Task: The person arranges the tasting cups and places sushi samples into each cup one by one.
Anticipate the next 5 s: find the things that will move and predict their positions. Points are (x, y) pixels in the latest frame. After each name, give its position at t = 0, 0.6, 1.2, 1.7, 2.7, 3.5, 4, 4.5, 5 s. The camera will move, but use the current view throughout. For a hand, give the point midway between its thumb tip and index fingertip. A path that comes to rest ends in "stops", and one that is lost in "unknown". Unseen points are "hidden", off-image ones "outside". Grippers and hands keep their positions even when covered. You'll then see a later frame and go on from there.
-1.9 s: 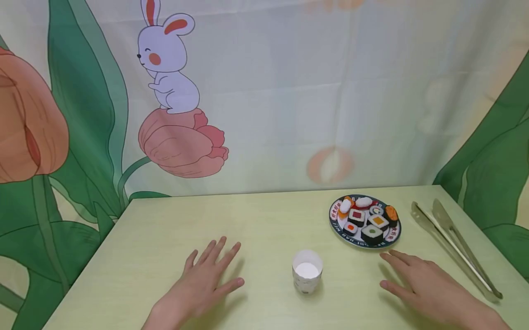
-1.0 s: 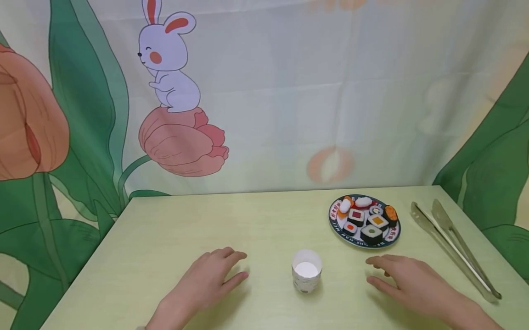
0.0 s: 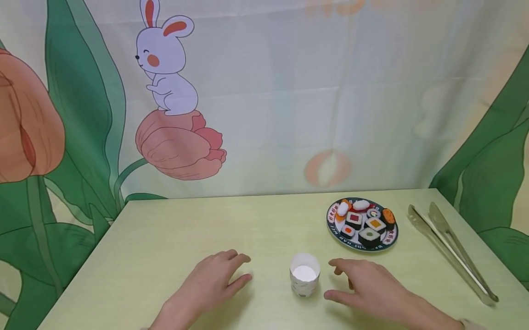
white patterned paper cup: (304, 271) (304, 271) (304, 271) (304, 271) (304, 271) (303, 269) (302, 267) (300, 260) (296, 255)
left hand: (246, 257) (253, 255) (265, 257) (274, 258) (282, 264) (282, 265) (282, 261) (281, 255) (277, 253)
right hand: (314, 267) (303, 265) (297, 265) (295, 265) stops

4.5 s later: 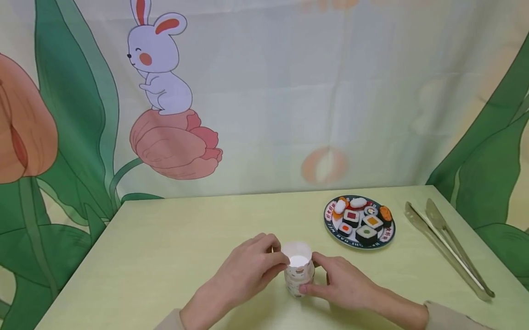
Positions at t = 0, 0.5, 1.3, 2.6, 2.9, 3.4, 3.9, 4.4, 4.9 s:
white patterned paper cup: (297, 258) (293, 254) (277, 244) (244, 238) (238, 237) (227, 235) (222, 234) stops
left hand: (278, 255) (274, 252) (260, 242) (232, 235) (226, 234) (217, 232) (213, 232) (210, 231) (213, 227)

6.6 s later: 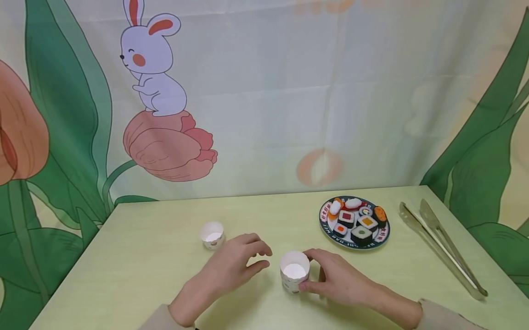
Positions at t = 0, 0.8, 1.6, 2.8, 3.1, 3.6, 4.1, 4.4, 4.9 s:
white patterned paper cup: hidden (295, 268) (295, 267) (290, 254) (284, 249) (270, 238) (259, 236) (254, 236) (249, 237)
left hand: (263, 249) (274, 262) (276, 262) (271, 249) (265, 244) (255, 236) (245, 235) (241, 235) (235, 236)

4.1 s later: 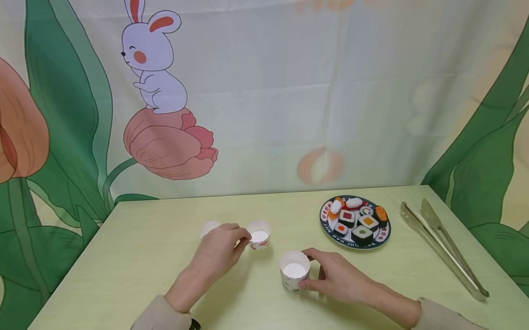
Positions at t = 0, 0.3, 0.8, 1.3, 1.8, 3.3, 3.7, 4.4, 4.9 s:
white patterned paper cup: (259, 235) (254, 235) (249, 236) stops
left hand: (245, 233) (241, 234) (235, 234) (231, 235) (232, 233) (257, 249) (266, 253) (274, 262) (275, 262)

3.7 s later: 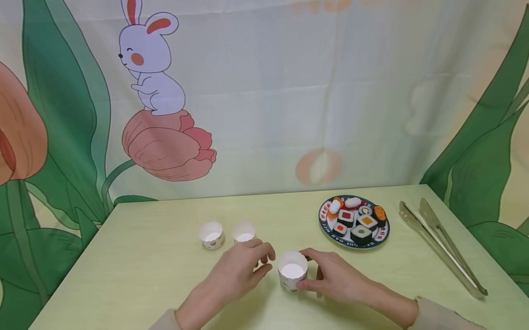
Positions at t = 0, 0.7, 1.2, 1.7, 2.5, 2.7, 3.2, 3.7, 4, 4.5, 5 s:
left hand: (265, 253) (273, 263) (274, 262) (272, 261) (272, 258) (272, 256) (272, 260) stops

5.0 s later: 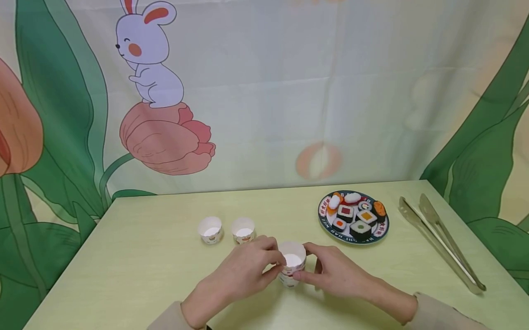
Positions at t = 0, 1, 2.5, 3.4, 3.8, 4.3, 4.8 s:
white patterned paper cup: (292, 257) (292, 243) (278, 230) (276, 227) stops
left hand: (275, 257) (273, 240) (263, 229) (257, 227) (259, 226) (260, 223) (264, 222)

